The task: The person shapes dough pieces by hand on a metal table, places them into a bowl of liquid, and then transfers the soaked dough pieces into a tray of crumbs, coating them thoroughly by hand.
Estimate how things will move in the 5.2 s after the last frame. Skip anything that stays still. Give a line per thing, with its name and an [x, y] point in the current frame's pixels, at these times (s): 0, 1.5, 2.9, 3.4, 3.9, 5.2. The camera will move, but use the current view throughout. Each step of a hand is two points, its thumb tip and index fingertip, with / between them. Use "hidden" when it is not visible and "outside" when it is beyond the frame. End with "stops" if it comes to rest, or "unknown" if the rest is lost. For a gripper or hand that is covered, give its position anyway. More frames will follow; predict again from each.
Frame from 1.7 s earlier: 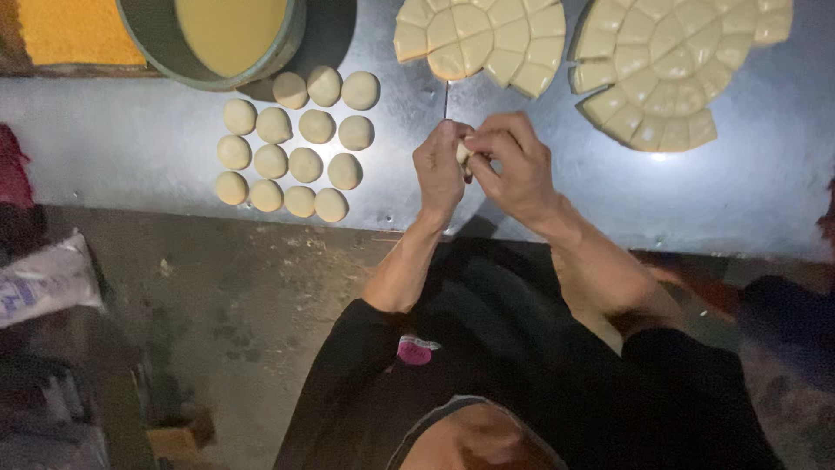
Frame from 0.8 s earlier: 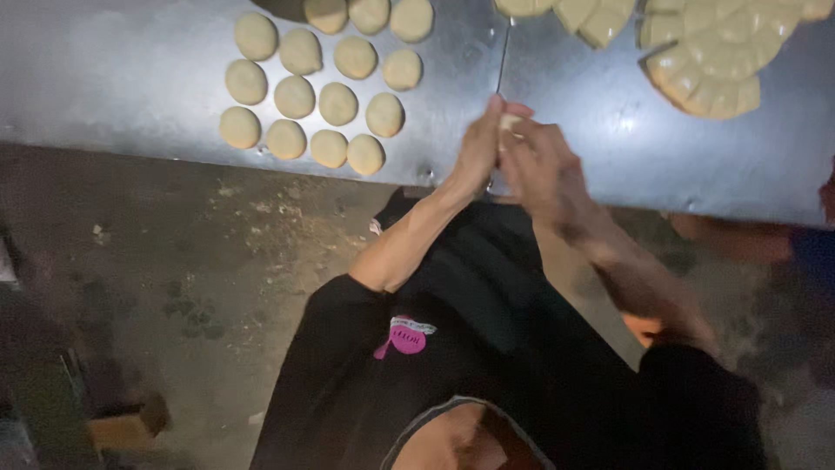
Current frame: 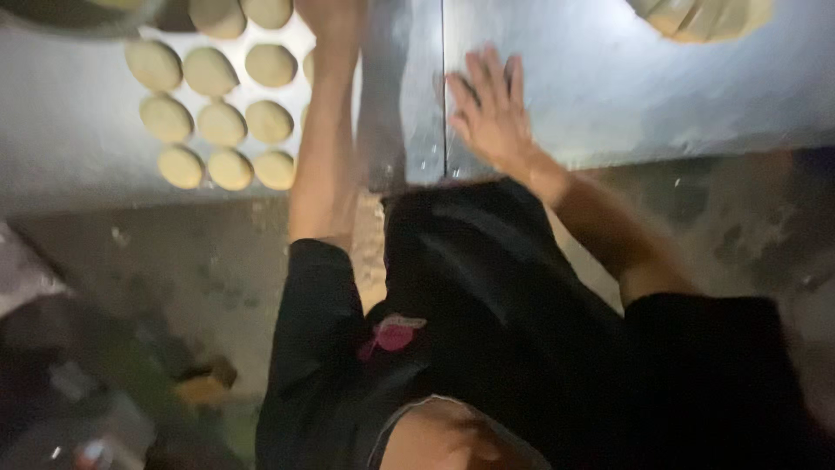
pale dough piece: hidden [403, 12] [481, 24] outside outside [477, 19]
dark brown filling lump: hidden hidden hidden outside [476, 8] hidden
left hand: outside [388, 14]/[390, 24] [475, 22]/[478, 4] outside outside outside/[488, 2]
right hand: [448, 124]/[449, 76] outside/[402, 13] unknown

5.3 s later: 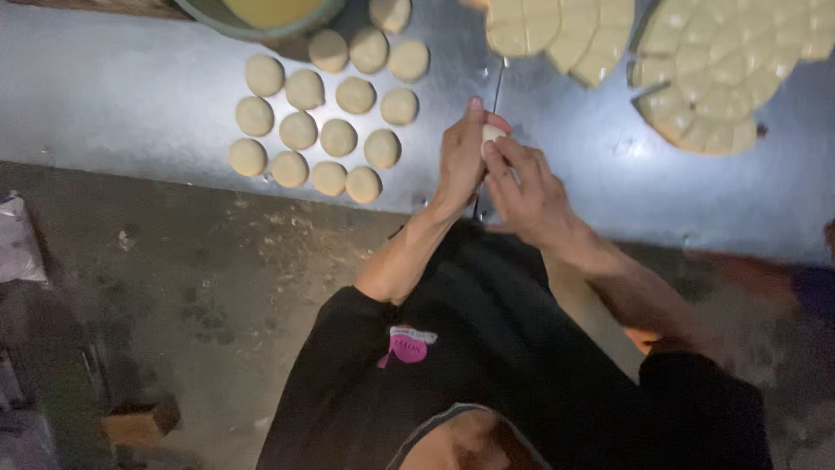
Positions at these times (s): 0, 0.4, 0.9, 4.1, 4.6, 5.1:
pale dough piece: [492, 136] [551, 188] hidden [431, 201] stops
pale dough piece: hidden hidden hidden [532, 144] [548, 132] [520, 120]
dark brown filling lump: hidden hidden hidden hidden [576, 144] [523, 125]
left hand: [478, 105]/[512, 131] [469, 172]/[470, 160] [454, 111]/[440, 107] [536, 140]/[540, 134] [540, 129]/[548, 123] [513, 126]/[518, 107]
right hand: [493, 170]/[493, 145] [550, 203]/[545, 193] [483, 177]/[493, 138] unknown

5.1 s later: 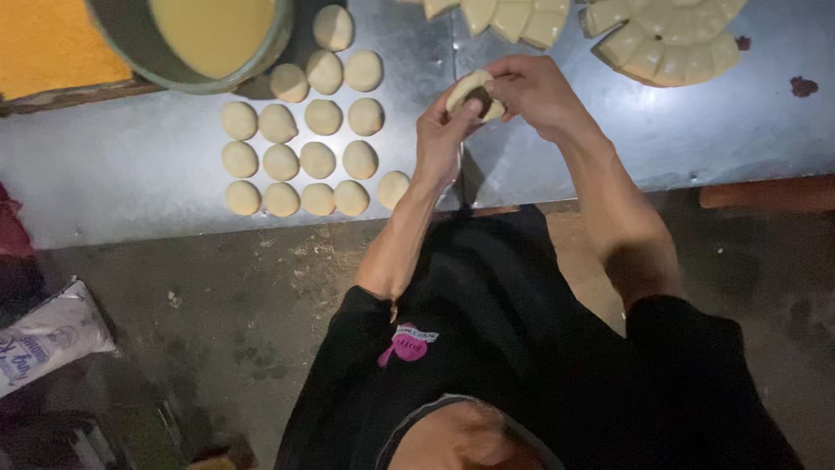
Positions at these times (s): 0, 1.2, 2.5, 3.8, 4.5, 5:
pale dough piece: [475, 95] [480, 117] [487, 240] [347, 181] stops
pale dough piece: hidden hidden [410, 38] [389, 138] [461, 129] [502, 142]
left hand: [467, 104]/[471, 83] [472, 91]/[493, 93] [388, 18]/[381, 12] [368, 123]/[380, 128] [461, 130]/[463, 114] [501, 140]/[498, 123]
right hand: [494, 89]/[487, 77] [496, 124]/[496, 99] [452, 192]/[458, 154] [399, 90]/[395, 122] [771, 160]/[770, 153] unknown

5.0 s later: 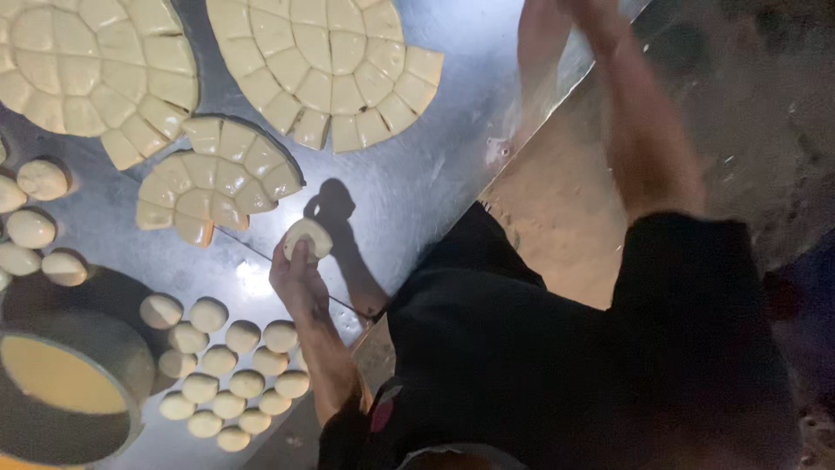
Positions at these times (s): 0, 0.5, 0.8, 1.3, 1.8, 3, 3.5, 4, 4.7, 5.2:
pale dough piece: [307, 239] [319, 255] [317, 236] [303, 225] [313, 259] [388, 197] [413, 225] [435, 249] [247, 241] [268, 290]
pale dough piece: hidden hidden hidden hidden hidden hidden hidden hidden [264, 343] [249, 317]
left hand: [301, 243]/[292, 229] [302, 270]/[299, 259] [286, 274]/[288, 257] [282, 276]/[267, 263] [245, 347]/[239, 324] [333, 278]/[330, 258] [267, 356]/[268, 342] unknown

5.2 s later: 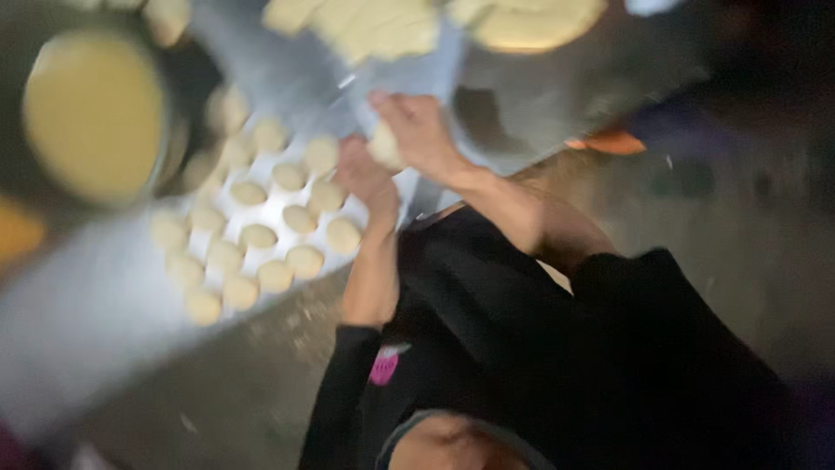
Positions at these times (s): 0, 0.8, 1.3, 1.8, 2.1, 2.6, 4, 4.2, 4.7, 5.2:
pale dough piece: [385, 145] [416, 145] [422, 143] [440, 132] [445, 118] [458, 129] [481, 149] [520, 153] [509, 172] [498, 191]
dark brown filling lump: hidden hidden hidden hidden [476, 118] [471, 135] hidden hidden hidden hidden
left hand: [362, 133]/[371, 132] [459, 134]/[456, 123] [467, 133]/[467, 119] [470, 121]/[468, 115] [453, 119]/[462, 110] [470, 133]/[461, 114] [465, 150]/[479, 140] [467, 170]/[461, 156] [356, 130]/[356, 123] unknown

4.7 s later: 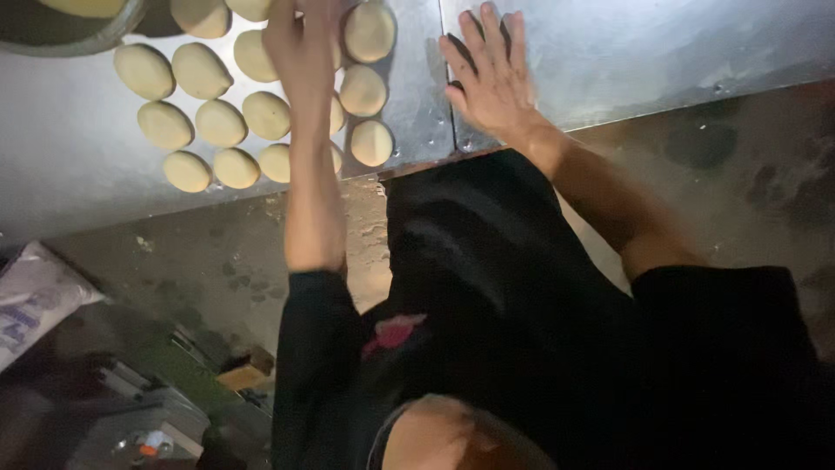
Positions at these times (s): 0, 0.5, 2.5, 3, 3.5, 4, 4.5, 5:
pale dough piece: [510, 106] [490, 127] outside stops
pale dough piece: hidden hidden [563, 42] [495, 37] [478, 19] [443, 50] [423, 20] [498, 97]
dark brown filling lump: hidden hidden outside [753, 4] [481, 26] hidden hidden hidden
right hand: [443, 94]/[445, 44] [490, 131]/[492, 112] outside [739, 22]/outside [498, 0]/outside [458, 44]/[465, 20] [441, 37]/[447, 10] [504, 128]/[508, 104]

